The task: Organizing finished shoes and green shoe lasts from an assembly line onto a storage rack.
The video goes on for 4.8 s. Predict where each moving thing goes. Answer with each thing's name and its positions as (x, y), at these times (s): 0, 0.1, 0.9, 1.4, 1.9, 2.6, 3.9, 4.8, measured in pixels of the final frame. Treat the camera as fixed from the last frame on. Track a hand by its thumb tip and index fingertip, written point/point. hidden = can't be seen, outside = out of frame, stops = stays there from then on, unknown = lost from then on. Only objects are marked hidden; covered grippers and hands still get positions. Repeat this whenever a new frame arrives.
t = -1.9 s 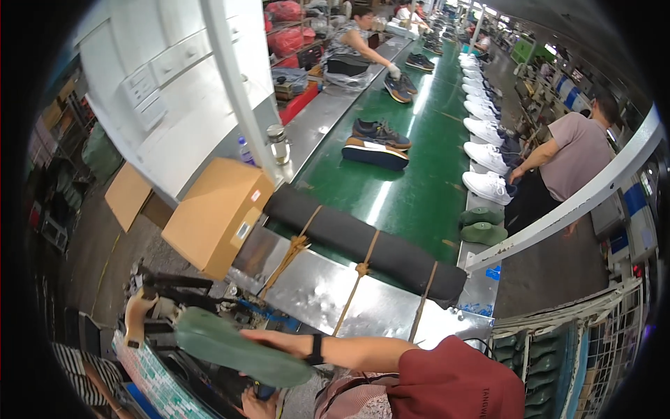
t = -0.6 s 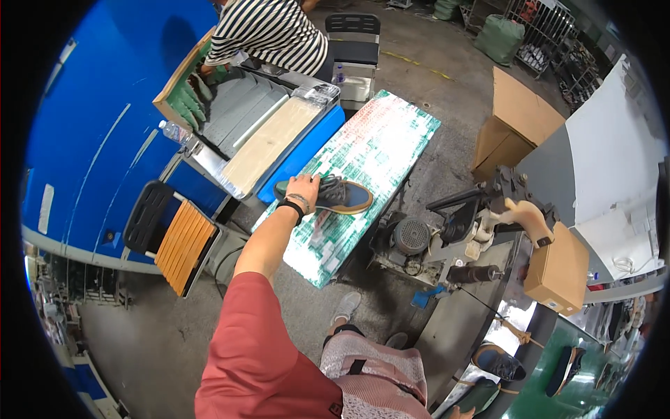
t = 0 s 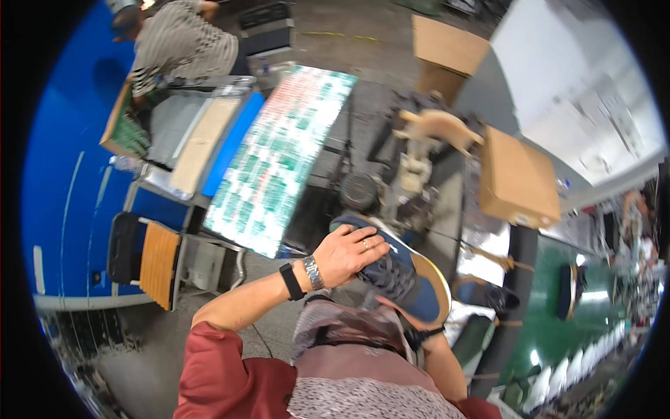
navy and brown sneaker: (485, 294) (485, 294) (485, 294) (485, 294) (485, 294) (485, 294) hidden (570, 312)
green shoe last: (471, 340) (471, 340) (471, 340) (471, 340) (471, 340) (471, 340) (471, 340) (458, 372)
navy and brown sneaker: (401, 274) (429, 295) (459, 222) (461, 228) (446, 239) (459, 232) (533, 350) (581, 306)
green shoe last: (345, 224) (395, 237) hidden hidden hidden hidden (509, 348) (469, 361)
left hand: (363, 263)/(385, 247) (393, 275)/(424, 268) (442, 239)/(427, 186) (441, 237)/(432, 185) (421, 236)/(423, 213) (421, 221)/(435, 230) (485, 317)/(500, 299) (556, 299)/(564, 281)
right hand: (440, 278)/(408, 270) (454, 270)/(418, 262) (450, 196)/(489, 164) (462, 200)/(497, 166) (442, 213)/(481, 175) (436, 233)/(487, 200) (487, 363)/(513, 366) (449, 341)/(470, 333)

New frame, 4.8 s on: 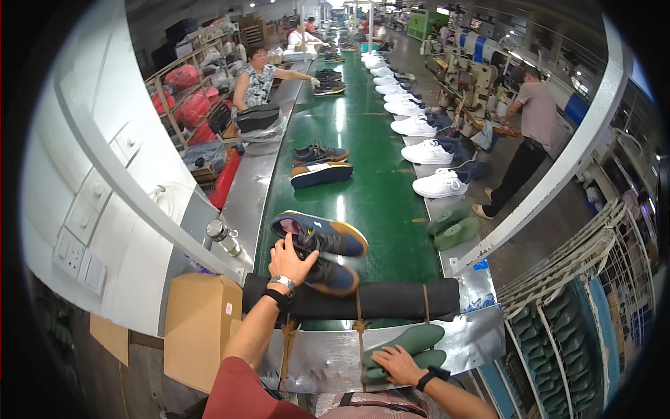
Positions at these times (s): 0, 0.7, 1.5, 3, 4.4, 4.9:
navy and brown sneaker: (327, 275) (341, 228) stops
green shoe last: (421, 362) (442, 386) hidden hidden hidden hidden
green shoe last: (408, 343) (400, 345) outside hidden hidden hidden
left hand: (321, 257)/(299, 244) (384, 360)/(381, 365) outside unknown
right hand: (387, 376)/(375, 358) (423, 398)/(418, 381) unknown

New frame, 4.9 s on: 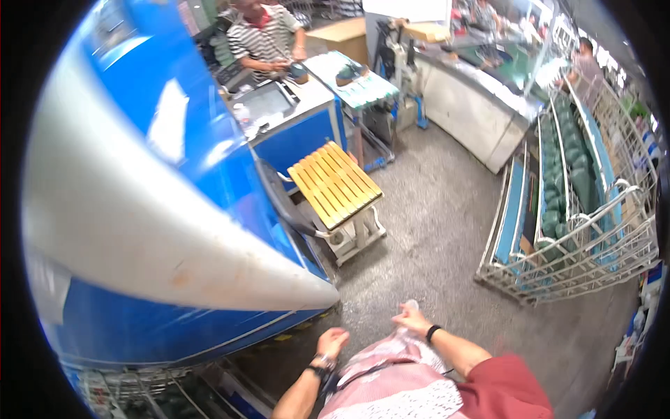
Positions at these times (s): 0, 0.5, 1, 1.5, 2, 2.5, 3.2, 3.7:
navy and brown sneaker: (351, 73) (351, 73) (358, 74) (362, 87) (443, 53) (426, 41) stops
green shoe last: hidden (358, 64) (386, 46) (410, 32) (430, 22) hidden hidden hidden
left hand: (348, 335)/(344, 332) (400, 204)/(391, 200) (356, 83)/(346, 70) (365, 88)/(351, 88) (435, 48)/(441, 42) (398, 39)/(401, 46) (422, 47)/(428, 49) (424, 49)/(428, 53)
right hand: (393, 321)/(400, 307) (459, 234)/(461, 230) (497, 201)/(500, 206) (497, 185)/(498, 192) (443, 53)/(435, 58) (421, 34)/(423, 25) (423, 37)/(418, 24) (426, 36)/(426, 24)

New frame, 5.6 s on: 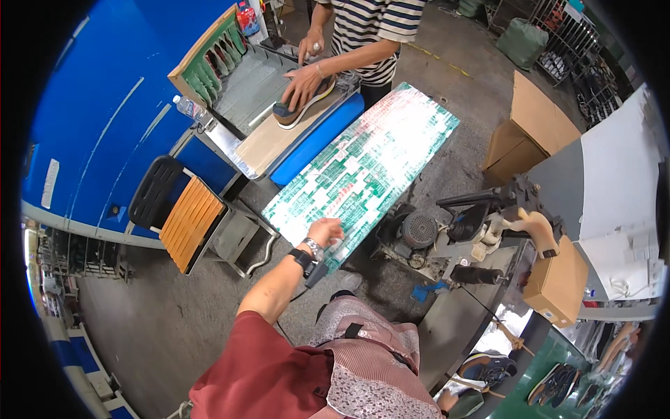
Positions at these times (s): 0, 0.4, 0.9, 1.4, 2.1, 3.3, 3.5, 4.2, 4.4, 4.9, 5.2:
navy and brown sneaker: (488, 368) (488, 368) (488, 368) (488, 368) (488, 368) (488, 368) (488, 368) (488, 368) (488, 362) (488, 351) (501, 337)
navy and brown sneaker: (304, 100) (304, 100) (341, 179) (473, 374) (515, 321) (488, 329) (473, 339) (467, 370) (489, 395) (474, 351) (519, 345)
green shoe last: (285, 104) (285, 104) (361, 198) (454, 324) hidden hidden (501, 297) (520, 397) outside (446, 415) (442, 411)
left hand: (339, 220)/(339, 224) (363, 256)/(364, 242) (320, 189)/(325, 169) (432, 345)/(462, 345) (479, 312)/(505, 276) (479, 306)/(490, 317) (463, 326)/(471, 335) (459, 356)/(460, 338) (494, 388)/(510, 371) (487, 356)/(492, 341) (531, 353)/(523, 348)
right hand: (446, 388)/(452, 392) (424, 342)/(436, 333) (400, 394)/(408, 392) (463, 361)/(446, 345) (511, 301)/(545, 283) (503, 330)/(531, 312) (517, 331)/(510, 315) (489, 397)/(510, 392) outside (462, 390)/(472, 404) (446, 389)/(463, 389)

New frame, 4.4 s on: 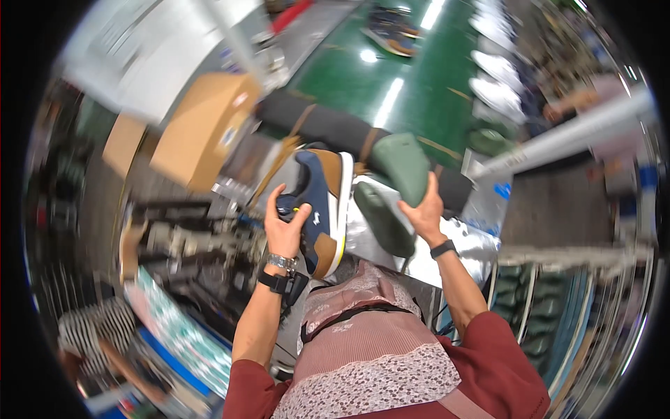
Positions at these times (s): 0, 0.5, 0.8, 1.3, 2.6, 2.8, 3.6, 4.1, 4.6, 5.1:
navy and brown sneaker: (294, 200) (311, 175) (292, 164) (384, 117) (375, 86) stops
green shoe last: (383, 219) (383, 219) (383, 219) (394, 250) outside outside outside hidden hidden hidden
navy and brown sneaker: (319, 212) (302, 202) (300, 129) (378, 95) (377, 65) stops
green shoe last: (403, 168) (398, 212) (395, 217) (387, 224) outside outside outside hidden hidden hidden
navy and brown sneaker: (152, 406) (152, 406) (152, 406) (152, 406) (152, 406) (152, 406) (152, 406) (152, 406) (187, 381) outside
green shoe last: (154, 415) (154, 415) (154, 415) (154, 415) (154, 415) (154, 415) (154, 415) (154, 415) (162, 397) (179, 366)
left hand: (308, 207)/(284, 186) (306, 185)/(287, 184) (300, 117)/(301, 127) (362, 108)/(365, 98) outside outside outside (321, 376)/(314, 365) (205, 370)/(186, 364) (218, 368)/(207, 357)
right hand: (404, 200)/(428, 171) (355, 208)/(382, 182) (355, 230)/(355, 205) (364, 255)/(392, 259) outside outside outside (451, 396)/(462, 385) (326, 371)/(325, 353) (244, 327)/(234, 333)

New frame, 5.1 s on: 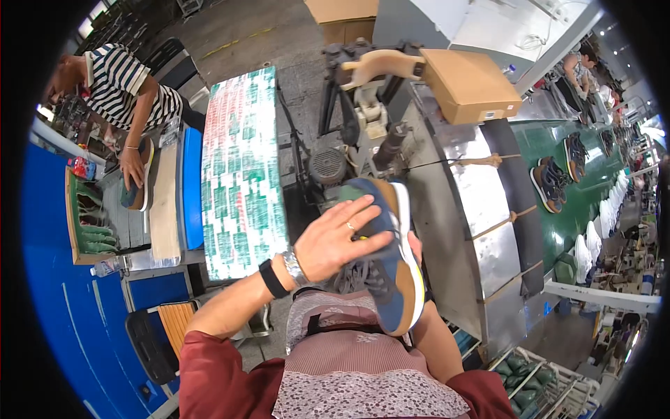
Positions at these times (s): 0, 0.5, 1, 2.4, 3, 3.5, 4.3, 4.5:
navy and brown sneaker: (385, 257) (488, 221) (457, 181) (430, 154) (371, 241) (412, 202) (495, 192) (495, 192)
green shoe last: (353, 197) (469, 186) (427, 142) hidden (381, 153) (478, 192) hidden hidden
left hand: (349, 242)/(382, 223) (459, 260)/(470, 221) (421, 202)/(411, 172) (383, 164)/(404, 165) (332, 260)/(335, 248) (400, 215)/(378, 186) (411, 235)/(401, 210) (359, 247)/(338, 231)
right hand: (417, 235)/(383, 228) (487, 210)/(462, 212) (468, 168)/(462, 152) (415, 158)/(450, 127) (420, 139)/(381, 145) (502, 189)/(477, 183) (619, 218)/(621, 197) (656, 248)/(648, 250)

